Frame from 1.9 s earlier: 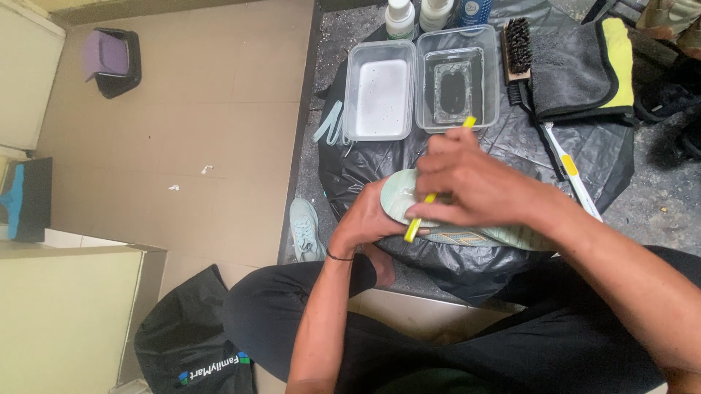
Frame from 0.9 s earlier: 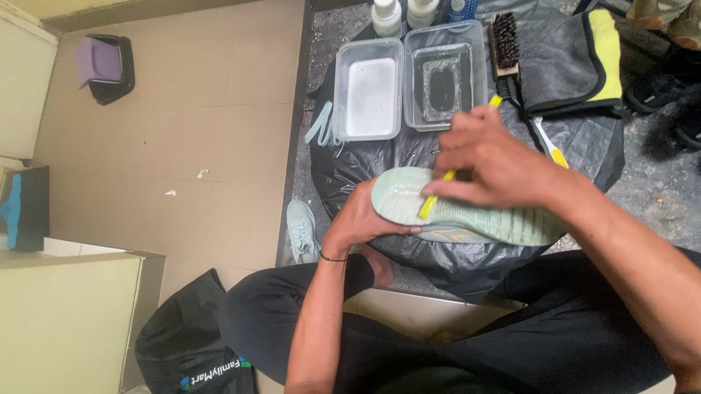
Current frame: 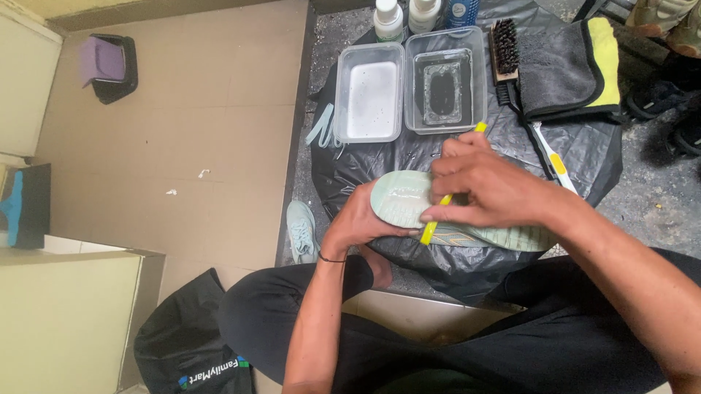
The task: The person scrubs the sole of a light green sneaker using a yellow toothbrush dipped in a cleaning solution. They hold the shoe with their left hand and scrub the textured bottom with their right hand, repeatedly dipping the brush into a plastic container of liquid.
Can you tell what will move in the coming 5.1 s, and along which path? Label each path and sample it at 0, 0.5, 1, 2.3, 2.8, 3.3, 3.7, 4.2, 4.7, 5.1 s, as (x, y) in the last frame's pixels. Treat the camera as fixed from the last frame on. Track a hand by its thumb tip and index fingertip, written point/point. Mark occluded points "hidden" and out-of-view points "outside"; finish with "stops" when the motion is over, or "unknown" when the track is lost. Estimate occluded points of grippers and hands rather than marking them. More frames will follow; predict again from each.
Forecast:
yellow toothbrush: (453, 185) (456, 175) (461, 158) (470, 154) (454, 154) (432, 159) (420, 163) (444, 135) (446, 140) (450, 133)
right hand: (420, 221)/(439, 212) (421, 212)/(440, 203) (425, 191)/(446, 184) (437, 189)/(458, 180) (421, 187)/(443, 180) (397, 193)/(420, 186) (384, 200)/(409, 190) (407, 162)/(432, 160) (402, 167)/(429, 166) (408, 166)/(432, 159)

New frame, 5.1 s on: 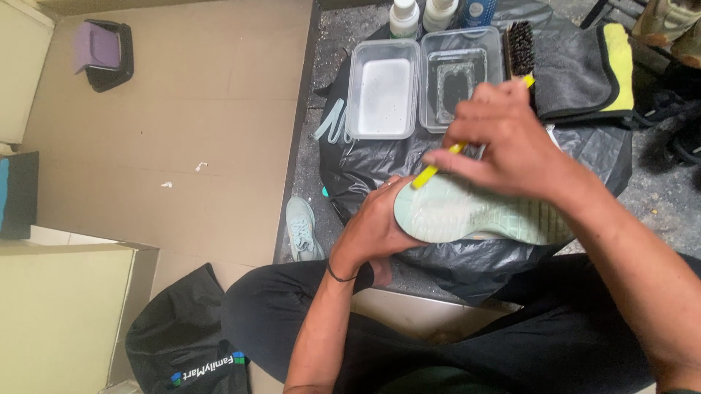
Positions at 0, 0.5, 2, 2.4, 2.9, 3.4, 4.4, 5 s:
light green sneaker: (484, 211) (484, 212) (482, 218) (482, 212) (472, 203) (464, 203) (475, 207) (475, 207)
yellow toothbrush: (472, 134) (469, 139) (464, 156) (478, 134) (446, 74) (410, 92) (417, 94) (417, 94)
left hand: (432, 240)/(422, 177) (434, 237)/(426, 177) (429, 233)/(427, 177) (429, 236)/(423, 180) (422, 236)/(415, 173) (418, 241)/(410, 174) (367, 209)/(373, 178) (368, 172)/(371, 136)
right hand: (428, 165)/(451, 159) (421, 170)/(444, 161) (419, 191)/(437, 179) (435, 165)/(456, 160) (427, 79)/(425, 71) (402, 91)/(402, 86) outside unknown

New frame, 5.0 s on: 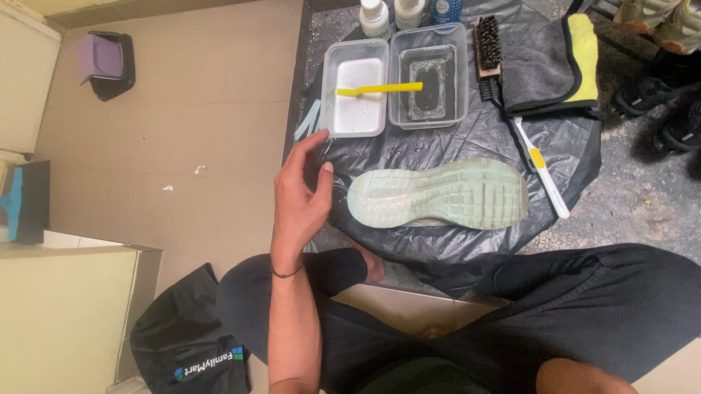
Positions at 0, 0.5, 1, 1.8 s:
light green sneaker: (438, 196) (438, 196) (436, 198) (389, 209)
gray and yellow microfiber cloth: (549, 67) (549, 67) (551, 68) (408, 121)
left hand: (326, 169)/(326, 135) (329, 200)/(336, 166) (384, 232)/(377, 174) (347, 176)/(354, 117)

